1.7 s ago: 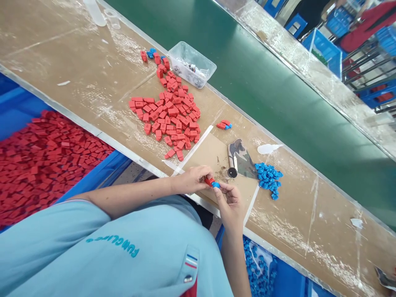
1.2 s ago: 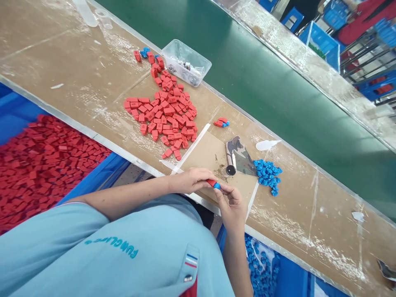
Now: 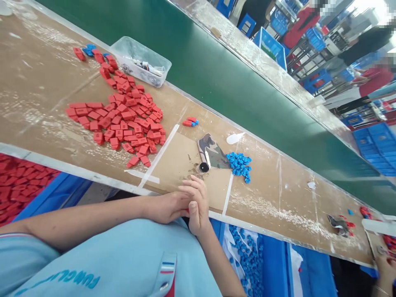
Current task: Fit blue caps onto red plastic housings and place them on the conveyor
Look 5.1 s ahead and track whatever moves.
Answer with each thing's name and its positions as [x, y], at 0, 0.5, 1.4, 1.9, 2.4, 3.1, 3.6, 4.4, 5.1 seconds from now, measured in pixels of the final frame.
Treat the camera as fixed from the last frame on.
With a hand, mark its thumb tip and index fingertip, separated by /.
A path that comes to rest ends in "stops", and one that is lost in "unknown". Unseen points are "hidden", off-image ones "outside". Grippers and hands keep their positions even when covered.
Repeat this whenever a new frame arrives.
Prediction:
red plastic housing: [188, 155] [189, 133] [184, 121] stops
blue cap: [192, 157] [192, 134] [184, 126] stops
red plastic housing: hidden hidden hidden hidden hidden [168, 149] [171, 156] [186, 175] [185, 177]
blue cap: hidden hidden [246, 183] [246, 183] [246, 183] [246, 184] [247, 182] [209, 169] [207, 169]
red plastic housing: hidden hidden hidden [170, 137] [176, 152] [173, 150] stops
left hand: [191, 212]/[199, 216] [189, 135]/[186, 137] [164, 138]/[164, 141] [166, 139]/[171, 137] [175, 152]/[176, 150] [169, 154]/[173, 153] [174, 158]/[179, 158] [188, 182]/[190, 178] [188, 182]/[190, 180]
right hand: [191, 203]/[176, 188] [246, 179]/[251, 179] [246, 182]/[248, 184] [245, 183]/[249, 182] [245, 183]/[248, 182] [245, 183]/[248, 182] [244, 183]/[248, 182] [212, 172]/[209, 167] [209, 171]/[207, 165]

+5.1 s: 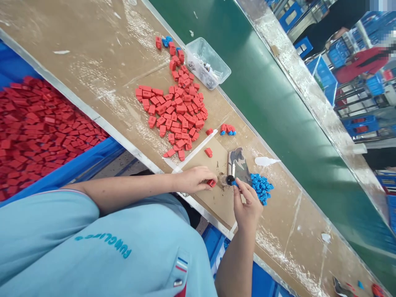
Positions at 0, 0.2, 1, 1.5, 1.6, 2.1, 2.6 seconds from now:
red plastic housing: [211, 182] [213, 180] [212, 183] [213, 185] [212, 187] [210, 190] [210, 222]
blue cap: [235, 183] [234, 183] [218, 188] [217, 189] [216, 192] [215, 194] [214, 228]
left hand: [212, 188]/[214, 187] [213, 185]/[219, 183] [213, 187]/[217, 185] [214, 188]/[216, 188] [213, 189]/[215, 190] [212, 193]/[213, 193] [206, 226]/[201, 221]
right hand: [237, 187]/[235, 179] [238, 187]/[235, 180] [218, 192]/[219, 187] [217, 194]/[218, 189] [215, 196]/[217, 191] [213, 197]/[214, 193] [239, 211]/[218, 190]

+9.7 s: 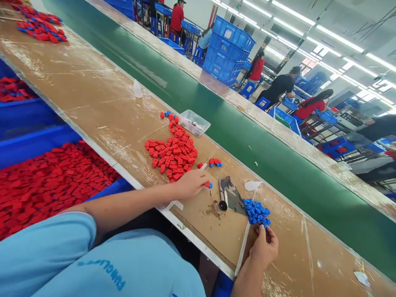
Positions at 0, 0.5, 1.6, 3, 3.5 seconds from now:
red plastic housing: [207, 184] [208, 165] stops
blue cap: [210, 186] [209, 168] stops
red plastic housing: [200, 183] [200, 183] [202, 203] [206, 205] [207, 203]
blue cap: hidden hidden [238, 222] [227, 208] [229, 211]
left hand: [205, 186]/[204, 186] [205, 171]/[209, 169] [203, 210]/[206, 207] [206, 209]/[213, 207] [207, 209]/[211, 207]
right hand: [263, 226]/[266, 228] [264, 226]/[266, 229] [234, 222]/[238, 217] [229, 212]/[227, 203] [229, 214]/[228, 208]

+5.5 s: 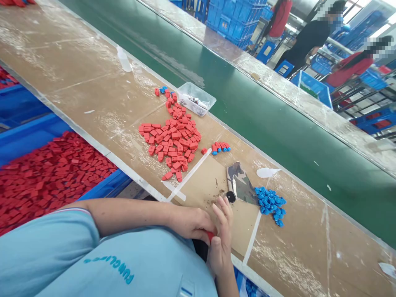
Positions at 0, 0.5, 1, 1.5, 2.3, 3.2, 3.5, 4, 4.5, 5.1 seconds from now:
red plastic housing: [210, 236] [223, 165] [219, 163] stops
red plastic housing: [204, 151] [204, 151] [203, 166] [202, 182] [204, 193] [209, 196] [209, 191] [208, 195] [210, 196] [210, 199]
blue cap: hidden hidden hidden [262, 219] [239, 211] [238, 202] [237, 200] [234, 199] [233, 198] [221, 205]
left hand: [215, 220]/[212, 213] [214, 161]/[219, 164] [202, 148]/[202, 152] [201, 185]/[206, 185] [202, 194]/[212, 195] [210, 199]/[219, 196] [209, 197]/[217, 192] [209, 199]/[217, 195] [209, 197]/[218, 198] [211, 202]/[218, 202]
right hand: [217, 238]/[213, 206] [268, 217]/[274, 214] [263, 213]/[266, 212] [261, 222]/[264, 220] [239, 215]/[243, 208] [240, 208]/[240, 200] [241, 206]/[240, 200] [238, 203]/[236, 196] [237, 203]/[235, 196] [224, 211]/[225, 204]

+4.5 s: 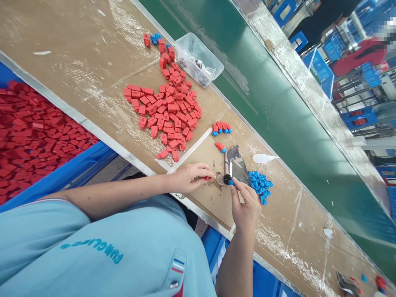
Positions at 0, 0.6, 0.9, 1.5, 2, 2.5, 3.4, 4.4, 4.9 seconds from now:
red plastic housing: [208, 178] [209, 182] [208, 183] [206, 188] [210, 175] [215, 163] [216, 144] stops
blue cap: [232, 182] [220, 189] [213, 188] [212, 192] [217, 178] [221, 166] [222, 147] stops
left hand: [207, 179]/[216, 180] [208, 184]/[215, 184] [207, 186]/[213, 184] [207, 192]/[208, 194] [205, 217]/[204, 220] [216, 165]/[210, 168] [182, 150]/[181, 150] [208, 188]/[213, 180] [208, 187]/[213, 184]
right hand: [234, 187]/[231, 179] [220, 193]/[222, 187] [213, 191]/[214, 187] [209, 196]/[210, 193] [210, 213]/[208, 187] [259, 199]/[255, 194] [259, 196]/[263, 201] [235, 192]/[237, 186] [233, 186]/[233, 180]

